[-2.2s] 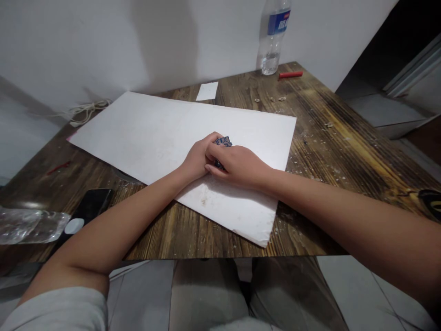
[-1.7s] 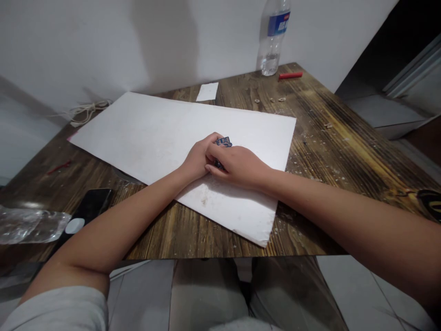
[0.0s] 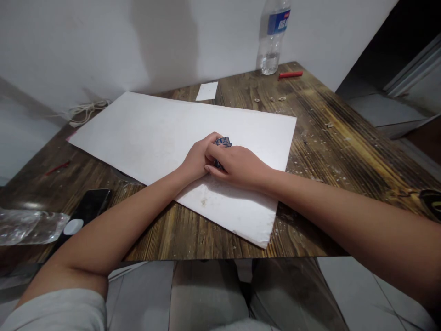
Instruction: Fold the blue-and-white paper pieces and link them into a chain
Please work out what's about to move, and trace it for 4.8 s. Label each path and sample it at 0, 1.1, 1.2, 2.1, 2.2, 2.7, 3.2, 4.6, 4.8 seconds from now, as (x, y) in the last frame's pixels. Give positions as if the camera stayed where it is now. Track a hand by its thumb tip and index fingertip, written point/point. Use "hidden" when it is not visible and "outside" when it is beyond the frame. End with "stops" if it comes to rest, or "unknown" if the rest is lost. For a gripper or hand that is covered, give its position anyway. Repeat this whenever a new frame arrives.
bunch of blue-and-white paper pieces: (222, 143) (222, 143) (222, 143) (222, 143) (221, 143) (215, 148) (216, 142) (214, 139) (214, 138)
left hand: (219, 156)/(223, 150) (219, 155)/(223, 150) (219, 154)/(223, 150) (219, 156)/(224, 149) (217, 157)/(223, 149) (219, 150)/(218, 148) (224, 139)/(220, 142) (224, 140)/(214, 145) (222, 136)/(213, 141)
right hand: (208, 167)/(209, 161) (208, 167)/(209, 160) (208, 166)/(209, 160) (211, 161)/(209, 161) (212, 160)/(210, 160) (220, 148)/(215, 148) (222, 140)/(219, 136) (225, 136)/(230, 139) (226, 134)/(230, 137)

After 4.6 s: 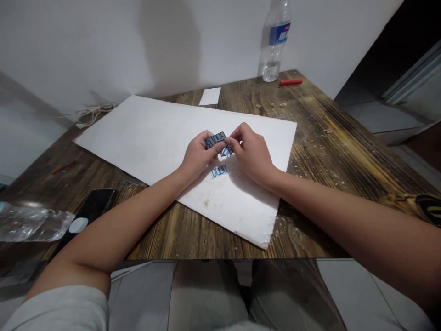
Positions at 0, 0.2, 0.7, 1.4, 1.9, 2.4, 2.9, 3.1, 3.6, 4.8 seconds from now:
right hand: (228, 140)/(232, 143) (229, 138)/(233, 141) (226, 141)/(228, 139) (234, 133)/(236, 138) (223, 141)/(228, 144) (224, 143)/(227, 139) (222, 143)/(225, 138) stops

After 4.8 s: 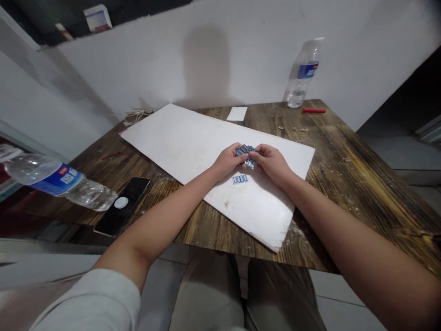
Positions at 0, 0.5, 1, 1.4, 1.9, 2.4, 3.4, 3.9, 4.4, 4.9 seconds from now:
bunch of blue-and-white paper pieces: (245, 153) (245, 151) (246, 150) (244, 149) (245, 150) (238, 146) (244, 149) stops
blue-and-white paper piece: hidden hidden hidden hidden (251, 158) (243, 170) (248, 173) stops
left hand: (252, 154)/(246, 155) (253, 153)/(247, 154) (253, 152)/(248, 153) (251, 150)/(248, 151) (252, 151)/(249, 152) (245, 147)/(242, 147) (250, 150)/(248, 151) stops
right hand: (247, 152)/(254, 156) (248, 151)/(254, 156) (248, 150)/(254, 155) (248, 148)/(255, 151) (248, 149)/(256, 154) (238, 162)/(248, 171) (244, 154)/(254, 156) (250, 149)/(256, 155) stops

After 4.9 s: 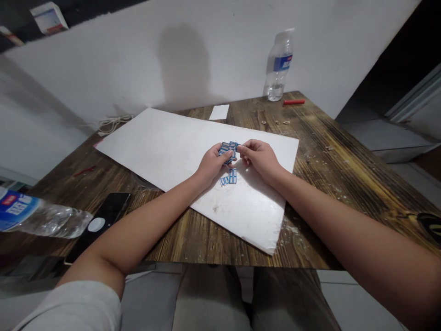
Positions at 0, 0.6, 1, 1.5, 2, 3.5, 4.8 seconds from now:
blue-and-white paper piece: (238, 147) (241, 143) (245, 145) (229, 174) stops
right hand: (236, 146)/(243, 153) (242, 142)/(245, 145) (244, 135)/(251, 148) (222, 165)/(235, 172) (225, 156)/(231, 167) (232, 153)/(237, 156) (230, 154)/(239, 159)

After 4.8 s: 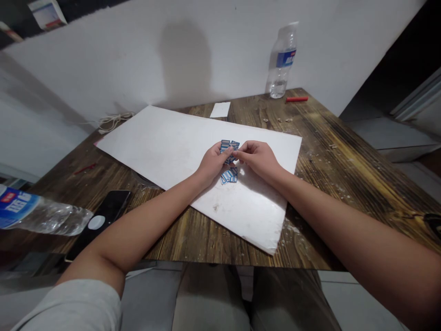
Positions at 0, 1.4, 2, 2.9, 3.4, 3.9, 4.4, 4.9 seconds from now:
blue-and-white paper piece: hidden hidden hidden hidden hidden (237, 153) (234, 155) (229, 175)
right hand: (231, 152)/(240, 157) (231, 150)/(239, 154) (238, 145)/(243, 150) (238, 144)/(242, 146) (232, 151)/(241, 151) (237, 146)/(241, 151) (234, 145)/(242, 154) (223, 166)/(234, 173)

